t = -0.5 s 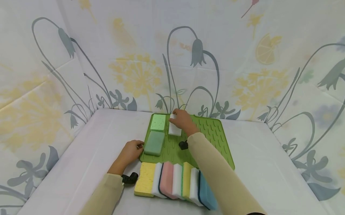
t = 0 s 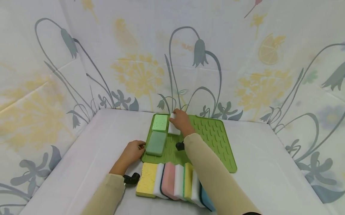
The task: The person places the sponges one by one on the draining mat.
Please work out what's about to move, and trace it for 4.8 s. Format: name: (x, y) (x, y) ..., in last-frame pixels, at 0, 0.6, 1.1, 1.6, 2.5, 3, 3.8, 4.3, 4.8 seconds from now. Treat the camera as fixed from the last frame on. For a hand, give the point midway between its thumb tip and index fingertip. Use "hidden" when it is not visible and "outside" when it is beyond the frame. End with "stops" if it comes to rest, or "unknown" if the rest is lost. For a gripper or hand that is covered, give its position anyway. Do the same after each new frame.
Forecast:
right hand: (172, 116) (171, 116) (171, 117) (171, 116) (178, 119) (184, 124) (198, 143) (205, 157) (206, 169)

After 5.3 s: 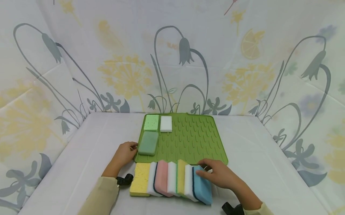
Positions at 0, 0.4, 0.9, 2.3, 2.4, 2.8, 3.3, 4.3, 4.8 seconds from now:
blue scouring sponge: (202, 185) (201, 185) (203, 178) (186, 149) (185, 147) (177, 143) (171, 141) (168, 142) (167, 144)
right hand: (197, 168) (198, 169) (198, 163) (183, 137) (181, 136) (174, 131) (168, 129) (165, 132) (165, 136)

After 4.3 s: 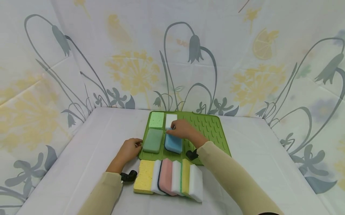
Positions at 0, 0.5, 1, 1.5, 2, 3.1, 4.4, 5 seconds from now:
right hand: (170, 131) (171, 135) (169, 135) (168, 135) (170, 132) (183, 142) (193, 164) (191, 169)

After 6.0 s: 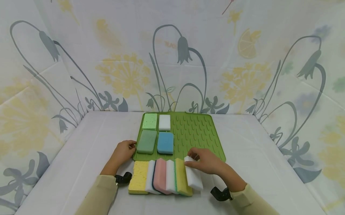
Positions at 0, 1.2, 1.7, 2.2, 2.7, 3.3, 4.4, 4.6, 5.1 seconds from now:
white sponge: (193, 174) (191, 145) (188, 133) (184, 125) (182, 122) (181, 122) (178, 122) stops
right hand: (187, 160) (186, 134) (183, 123) (180, 116) (178, 113) (178, 113) (174, 116) stops

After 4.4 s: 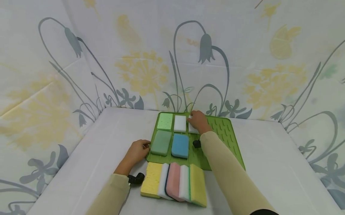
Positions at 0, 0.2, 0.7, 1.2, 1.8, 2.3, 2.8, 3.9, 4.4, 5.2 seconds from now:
yellow and green scouring sponge: (197, 185) (197, 185) (197, 185) (197, 185) (197, 185) (197, 185) (197, 185) (198, 184) (201, 180) (204, 164)
right hand: (190, 117) (190, 118) (191, 116) (193, 118) (196, 128) (197, 144) (196, 159) (193, 168) (196, 163) (199, 150)

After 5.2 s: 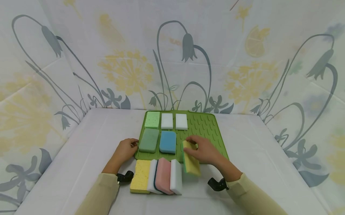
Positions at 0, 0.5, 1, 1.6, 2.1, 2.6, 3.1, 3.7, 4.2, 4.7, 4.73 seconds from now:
yellow and green scouring sponge: (191, 158) (191, 152) (188, 147) (187, 144) stops
right hand: (186, 144) (185, 139) (183, 135) (181, 133) (180, 133) (179, 133) (179, 134) (179, 133) (180, 134) (181, 140) (181, 140)

